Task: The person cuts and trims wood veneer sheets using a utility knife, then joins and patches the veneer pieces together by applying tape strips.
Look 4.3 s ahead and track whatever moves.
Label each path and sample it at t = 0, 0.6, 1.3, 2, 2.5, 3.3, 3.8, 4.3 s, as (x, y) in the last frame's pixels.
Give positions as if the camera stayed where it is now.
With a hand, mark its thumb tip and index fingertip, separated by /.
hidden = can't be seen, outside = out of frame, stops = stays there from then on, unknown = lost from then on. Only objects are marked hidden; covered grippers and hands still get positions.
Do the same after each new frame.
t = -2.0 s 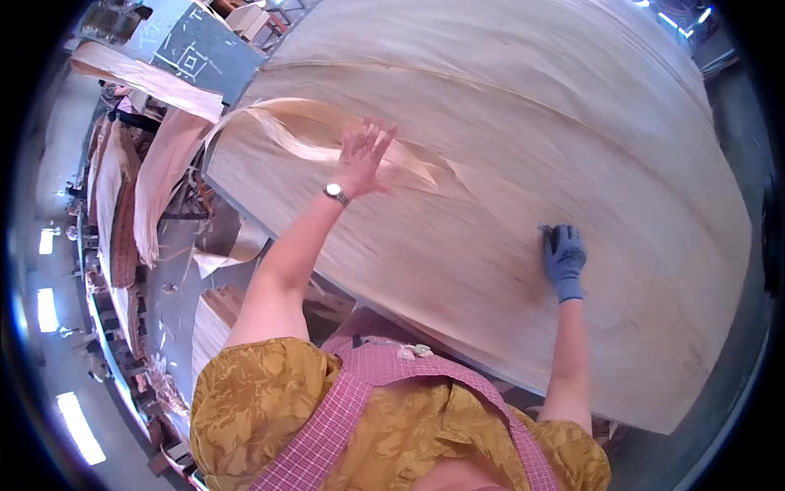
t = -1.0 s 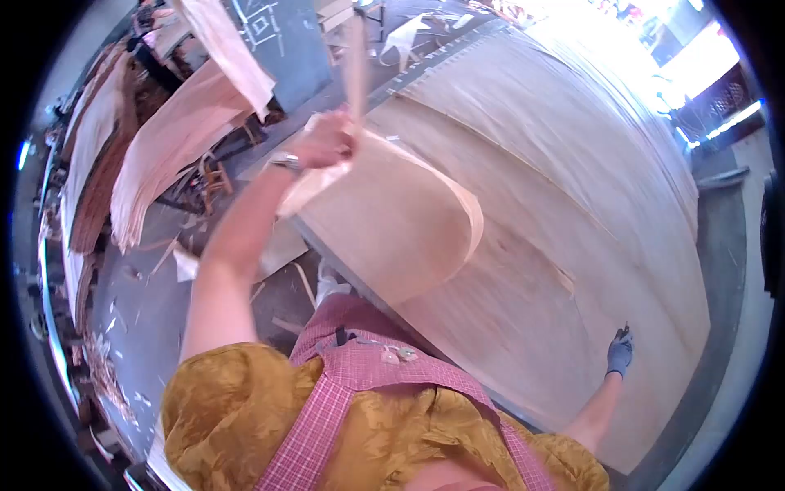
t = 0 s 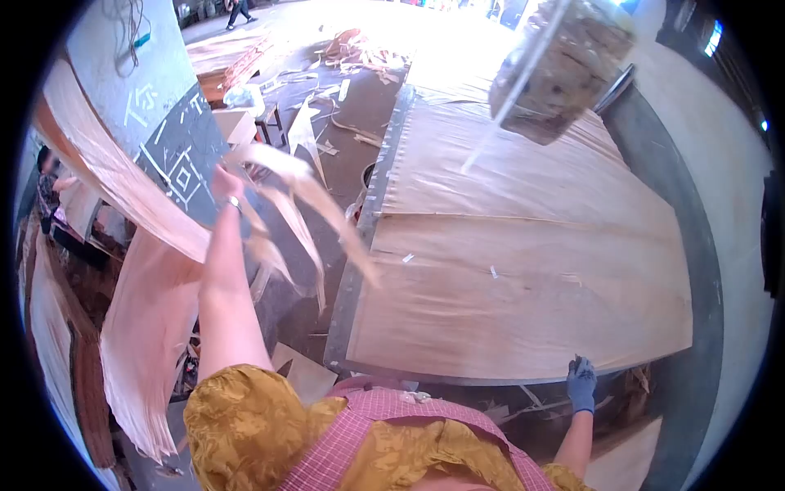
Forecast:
long curled veneer strip: (285, 178) (325, 253) stops
utility knife: (577, 362) (578, 296) hidden (344, 177) (307, 206) hidden hidden hidden
long white tape strip: (515, 88) (515, 88) (492, 146) (362, 245) (316, 251) (357, 200) (373, 168) (335, 197)
left hand: (248, 173)/(242, 169) (486, 110)/(492, 148) (374, 245)/(383, 231) (328, 99)/(375, 127) (310, 180)/(309, 188) (376, 174)/(374, 173) (373, 129)/(373, 129) (338, 139)/(336, 141)
right hand: (574, 362)/(579, 362) (569, 288)/(577, 287) unknown

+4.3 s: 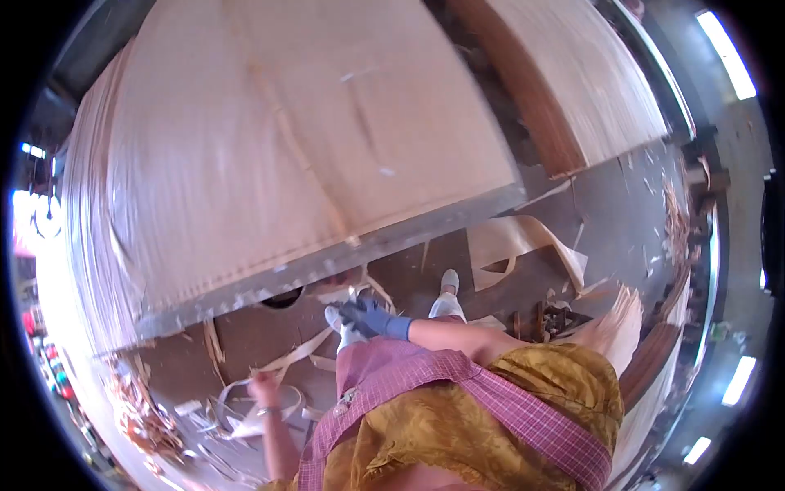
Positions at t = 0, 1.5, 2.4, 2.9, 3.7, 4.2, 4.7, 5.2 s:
long white tape strip: (329, 329) (534, 6) outside outside outside outside outside outside
left hand: (264, 377)/(268, 379) outside outside outside outside outside outside outside
right hand: (346, 315)/(342, 309) outside outside outside outside outside outside outside

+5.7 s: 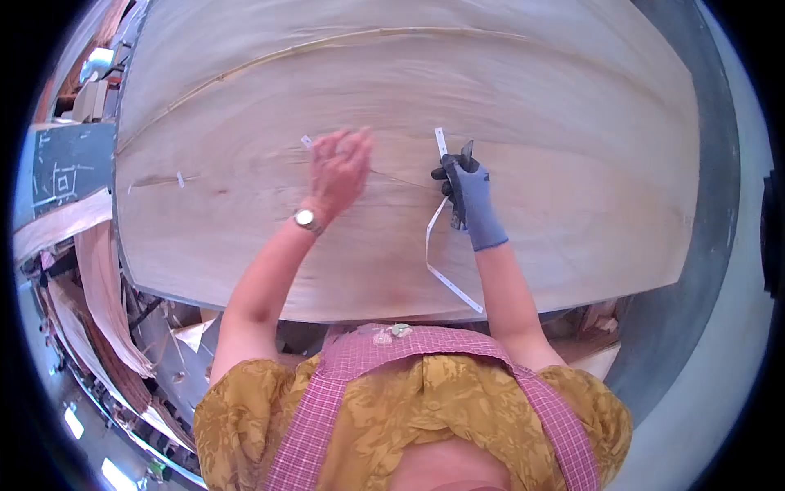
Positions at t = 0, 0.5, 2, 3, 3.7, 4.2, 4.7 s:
utility knife: (465, 162) (541, 221) (649, 176) (646, 192) (662, 218) (670, 232) (670, 235)
long white tape strip: (435, 215) (483, 251) (634, 216) (634, 218) (652, 233) (662, 247) (661, 257)
left hand: (365, 164)/(374, 142) (448, 164)/(460, 147) (641, 180)/(655, 168) (639, 180)/(645, 176) (658, 207)/(665, 202) (665, 222)/(671, 217) (662, 236)/(670, 227)
right hand: (445, 155)/(441, 160) (529, 214)/(522, 214) (645, 174)/(643, 175) (643, 193)/(642, 193) (660, 211)/(656, 214) (668, 228)/(665, 229) (670, 234)/(667, 233)

